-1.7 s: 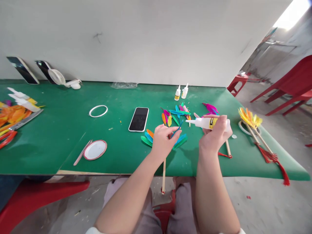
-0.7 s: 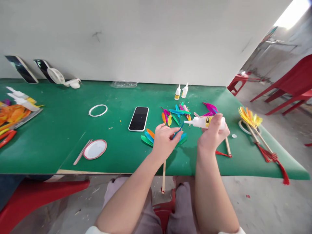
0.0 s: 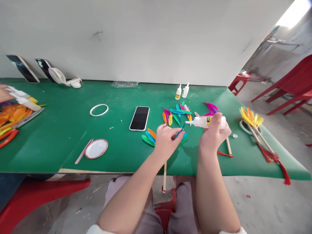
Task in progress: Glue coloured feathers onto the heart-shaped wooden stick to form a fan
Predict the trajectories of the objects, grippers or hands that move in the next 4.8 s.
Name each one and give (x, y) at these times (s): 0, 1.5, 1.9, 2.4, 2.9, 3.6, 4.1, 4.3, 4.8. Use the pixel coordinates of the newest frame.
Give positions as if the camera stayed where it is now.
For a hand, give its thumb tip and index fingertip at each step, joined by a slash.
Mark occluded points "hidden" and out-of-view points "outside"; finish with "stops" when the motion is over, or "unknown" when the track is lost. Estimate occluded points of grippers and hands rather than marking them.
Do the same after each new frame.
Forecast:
white glue bottle with yellow label: (206, 122) (187, 125) (190, 125) (184, 127) (188, 127) (190, 125) (189, 126) stops
blue feather: (179, 132) (171, 142) stops
left hand: (184, 133)/(184, 132) (173, 145)/(171, 146) stops
right hand: (218, 114)/(208, 121) (186, 114)/(186, 121) (193, 112)/(188, 123) (184, 116)/(187, 128) (190, 114)/(188, 125) (195, 113)/(189, 122) (195, 114)/(188, 122) (193, 114)/(186, 123) (190, 115)/(186, 125)

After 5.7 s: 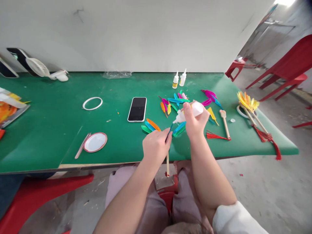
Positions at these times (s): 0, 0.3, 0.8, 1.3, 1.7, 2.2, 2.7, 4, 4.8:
white glue bottle with yellow label: (188, 113) (188, 113) (188, 112) (190, 112) (188, 113) (193, 110) (188, 110) (158, 113) (159, 114)
blue feather: (169, 133) (169, 133) (167, 133) (168, 132) (167, 133) (167, 131) (167, 130) (150, 125) (156, 118)
left hand: (171, 133)/(170, 130) (171, 133)/(169, 129) (171, 132)/(171, 131) (172, 133)/(171, 131) (172, 132)/(171, 131) (171, 131)/(171, 130) (171, 130)/(170, 129) (153, 124)/(155, 122) (150, 129)/(145, 115)
right hand: (185, 103)/(184, 113) (184, 104)/(184, 112) (188, 102)/(186, 111) (192, 100)/(188, 109) (191, 100)/(185, 110) (206, 97)/(191, 105) (199, 96)/(187, 104) (156, 117)/(158, 111) (165, 115)/(165, 110)

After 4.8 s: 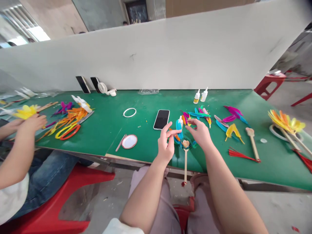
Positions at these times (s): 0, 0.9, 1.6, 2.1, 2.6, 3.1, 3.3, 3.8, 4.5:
blue feather: (178, 127) (201, 135) (197, 138) stops
left hand: (173, 135)/(171, 123) (172, 131)/(174, 136) (186, 151)/(185, 151) (186, 151)/(186, 149) stops
right hand: (186, 126)/(186, 122) (202, 130)/(206, 137) (197, 131)/(203, 139) (197, 132)/(202, 138) (197, 132)/(202, 138) (208, 126)/(207, 127) (204, 128)/(204, 128) (202, 132)/(201, 129) (206, 129)/(204, 127)

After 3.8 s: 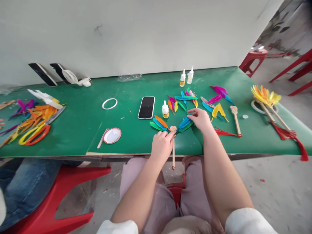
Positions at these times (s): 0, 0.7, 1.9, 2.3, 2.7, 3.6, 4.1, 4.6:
left hand: (174, 137)/(176, 132) (173, 137)/(175, 134) (173, 136)/(173, 130) (166, 131)/(168, 134) (169, 132)/(167, 133) (169, 133)/(169, 141) (167, 133)/(166, 128) (159, 133)/(157, 133)
right hand: (188, 116)/(188, 113) (192, 112)/(190, 110) (180, 132)/(175, 129) (180, 134)/(175, 131) (179, 135)/(174, 133) (177, 135)/(175, 135) (180, 132)/(177, 129) (174, 140)/(177, 146)

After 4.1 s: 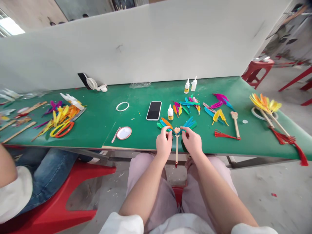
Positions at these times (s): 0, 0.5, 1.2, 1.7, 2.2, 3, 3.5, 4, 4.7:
left hand: (172, 132)/(171, 128) (164, 132)/(163, 132) (175, 132)/(175, 132) (179, 134)/(179, 131) (180, 134)/(180, 133) (179, 135)/(180, 135) stops
right hand: (183, 132)/(180, 129) (177, 139)/(179, 145) (180, 134)/(181, 139) (181, 131)/(181, 132) (182, 131)/(182, 133) (182, 132)/(183, 134) (183, 131)/(186, 135) (181, 132)/(183, 134) (179, 133)/(183, 135)

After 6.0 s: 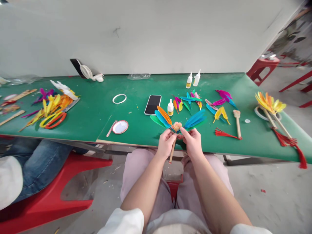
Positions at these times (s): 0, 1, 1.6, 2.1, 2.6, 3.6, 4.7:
blue feather: (195, 118) (195, 118) (193, 118) (188, 118) (188, 119) (188, 118) (182, 116)
heart-topped wooden stick with feathers: (176, 133) (176, 133) (175, 133) (172, 133) (171, 133) (171, 133) (168, 133)
left hand: (179, 133)/(180, 127) (178, 133)/(179, 131) (178, 131)/(177, 131) (175, 130)/(175, 129) (174, 130)/(173, 129) (173, 129)/(171, 132) (172, 129)/(172, 128)
right hand: (182, 128)/(183, 130) (181, 129)/(183, 130) (180, 129)/(183, 132) (178, 131)/(180, 135) (176, 132)/(179, 135) (174, 134)/(179, 137) (174, 133)/(176, 136)

